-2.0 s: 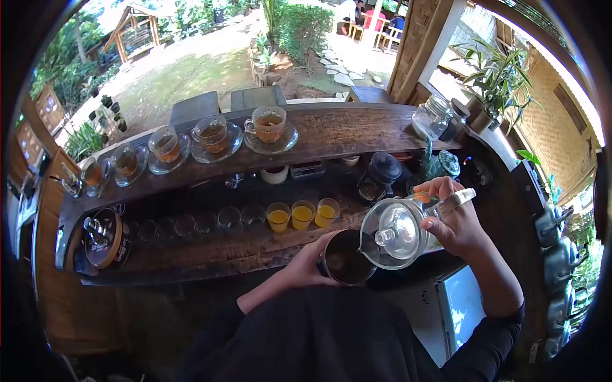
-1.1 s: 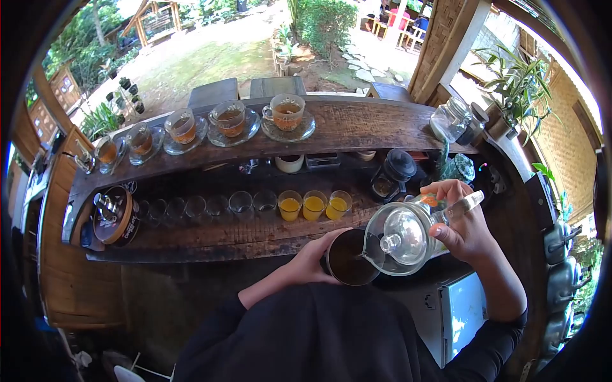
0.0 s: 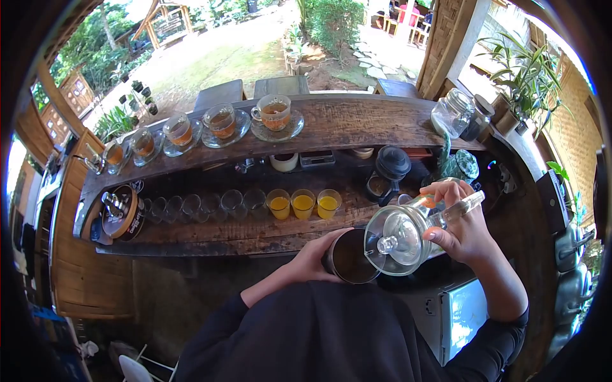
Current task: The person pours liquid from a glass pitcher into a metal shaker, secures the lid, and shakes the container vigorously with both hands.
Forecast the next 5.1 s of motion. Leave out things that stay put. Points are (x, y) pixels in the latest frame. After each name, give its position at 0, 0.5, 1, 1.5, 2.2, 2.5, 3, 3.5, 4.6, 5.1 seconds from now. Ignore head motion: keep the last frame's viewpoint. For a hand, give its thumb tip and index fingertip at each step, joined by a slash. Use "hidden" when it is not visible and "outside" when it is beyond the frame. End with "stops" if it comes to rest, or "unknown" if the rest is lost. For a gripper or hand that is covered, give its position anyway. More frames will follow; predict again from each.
glass pitcher with orange fruit print: (409, 236) (426, 223) (414, 217) (411, 215) (445, 228) (448, 220) (440, 201) (431, 188) hidden (432, 184)
metal shaker cup: (351, 256) (369, 252) (362, 249) (360, 248) (380, 240) (375, 222) (371, 208) (372, 209) hidden (374, 210)
right hand: (422, 245)/(436, 192) (436, 230)/(446, 185) (428, 224)/(439, 180) (425, 224)/(441, 185) (477, 224)/(456, 216) (475, 223)/(459, 213) (468, 207)/(453, 194) (460, 198)/(445, 187) unknown

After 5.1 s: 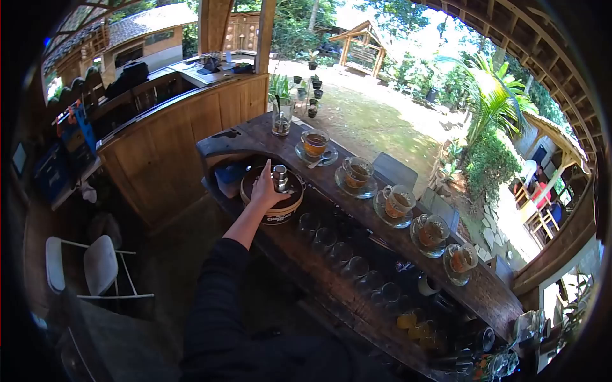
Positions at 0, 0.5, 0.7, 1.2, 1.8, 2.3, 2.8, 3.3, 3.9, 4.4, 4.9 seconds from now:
metal shaker cup: (452, 365) (452, 365) (452, 365) (452, 365) (452, 365) (452, 364) (455, 362) (455, 361) (453, 358) (450, 359) (435, 357)
domed metal shaker lid: (289, 186) (307, 194) (376, 242) (480, 335) (480, 360) (473, 361) (473, 359) (473, 358) (470, 358) (484, 359) (472, 353)

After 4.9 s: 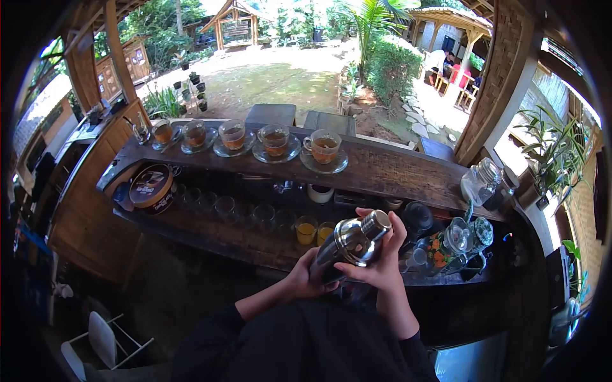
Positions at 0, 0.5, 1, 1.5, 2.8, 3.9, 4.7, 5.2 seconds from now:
metal shaker cup: (332, 259) (304, 256) (287, 241) (274, 238) (282, 195) (309, 225) (329, 242) (323, 246)
domed metal shaker lid: (362, 236) (330, 243) (323, 248) (314, 251) (333, 212) (355, 268) (374, 267) (369, 275)
left hand: (319, 246)/(340, 253) (298, 245)/(320, 247) (274, 221)/(293, 227) (252, 208)/(266, 217) (251, 166)/(269, 162) (249, 181)/(257, 177) (280, 204)/(278, 214) (279, 213)/(276, 220)
right hand: (338, 269)/(388, 212) (299, 273)/(330, 217) (283, 274)/(335, 239) (266, 274)/(338, 257) (273, 242)/(363, 222) (288, 298)/(394, 236) (310, 303)/(421, 260) (314, 304)/(410, 261)

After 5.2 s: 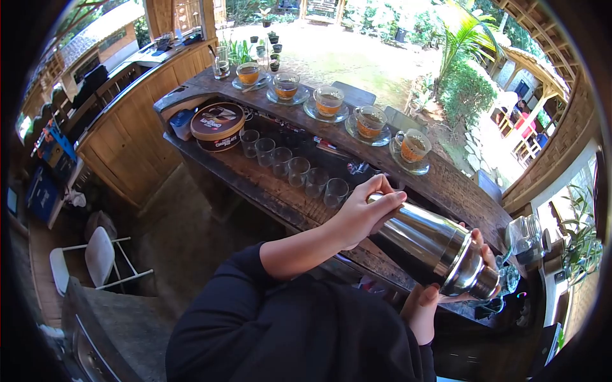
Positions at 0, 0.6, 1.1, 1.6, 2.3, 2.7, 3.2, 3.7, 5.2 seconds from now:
metal shaker cup: (414, 239) (454, 241) (492, 273) (538, 289) (506, 201) (508, 200) (532, 248) (533, 287) (338, 175)
domed metal shaker lid: (472, 273) (498, 250) (522, 296) (521, 356) (551, 235) (547, 230) (540, 297) (520, 337) (300, 271)
left hand: (402, 194)/(393, 200) (438, 223)/(430, 224) (474, 244)/(471, 243) (545, 234)/(542, 230) (499, 170)/(498, 187) (496, 169)/(499, 192) (529, 208)/(530, 220) (534, 232)/(536, 237) (327, 119)/(354, 117)
right hand: (422, 290)/(502, 271) (490, 254)/(511, 246) (498, 303)/(542, 301) (497, 319)/(537, 357) (506, 241)/(561, 252) (503, 236)/(572, 262) (511, 296)/(561, 317) (511, 334)/(547, 333) (322, 270)/(301, 299)

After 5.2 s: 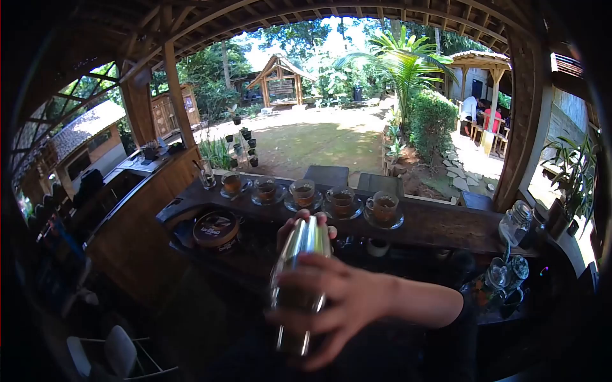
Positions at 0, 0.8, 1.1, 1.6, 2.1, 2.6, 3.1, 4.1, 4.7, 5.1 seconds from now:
metal shaker cup: (304, 258) (208, 255) (230, 234) (292, 250) (356, 298) (364, 299) (307, 253) (261, 220) (304, 265) (325, 267)
domed metal shaker lid: (295, 323) (206, 316) (231, 242) (277, 301) (364, 367) (368, 370) (318, 281) (261, 202) (313, 326) (334, 271)
left hand: (294, 219)/(311, 213) (199, 220)/(208, 211) (232, 225)/(236, 209) (284, 225)/(301, 217) (329, 241)/(350, 235) (332, 253)/(354, 249) (300, 232)/(319, 227) (269, 212)/(283, 205) (291, 230)/(314, 225) (324, 245)/(341, 238)
right hand: (306, 317)/(290, 330) (220, 309)/(201, 325) (235, 266)/(215, 253) (287, 306)/(270, 322) (368, 359)/outside (378, 367)/outside (321, 314)/(315, 308) (249, 245)/(231, 212) (308, 331)/(290, 330) (332, 310)/(327, 294)

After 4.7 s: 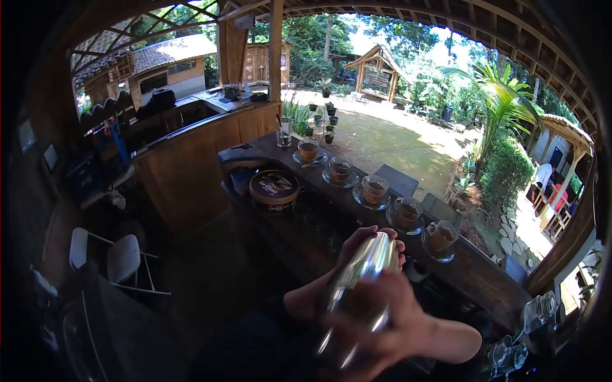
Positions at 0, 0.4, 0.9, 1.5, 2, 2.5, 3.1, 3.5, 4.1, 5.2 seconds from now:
metal shaker cup: (369, 268) (383, 277) (355, 297) (315, 288) (306, 267) (377, 275) (491, 299) (488, 342) (450, 289) (325, 217)
domed metal shaker lid: (348, 332) (389, 285) (365, 311) (306, 355) (287, 334) (334, 341) (471, 333) outside (411, 330) (291, 269)
left hand: (365, 226)/(389, 231) (386, 252)/(404, 254) (367, 262)/(390, 262) (313, 221)/(351, 235) (313, 212)/(341, 224) (378, 224)/(416, 231) (485, 264)/(502, 276) (484, 294)/(500, 302) (424, 257)/(446, 270) (325, 193)/(347, 198)
right hand: (342, 337)/(336, 334) (373, 324)/(386, 310) (351, 344)/(349, 357) (307, 351)/(288, 366) (291, 339)/(270, 334) (337, 344)/(320, 343) (466, 354)/(489, 352) outside (413, 363)/(418, 379) (292, 289)/(271, 275)

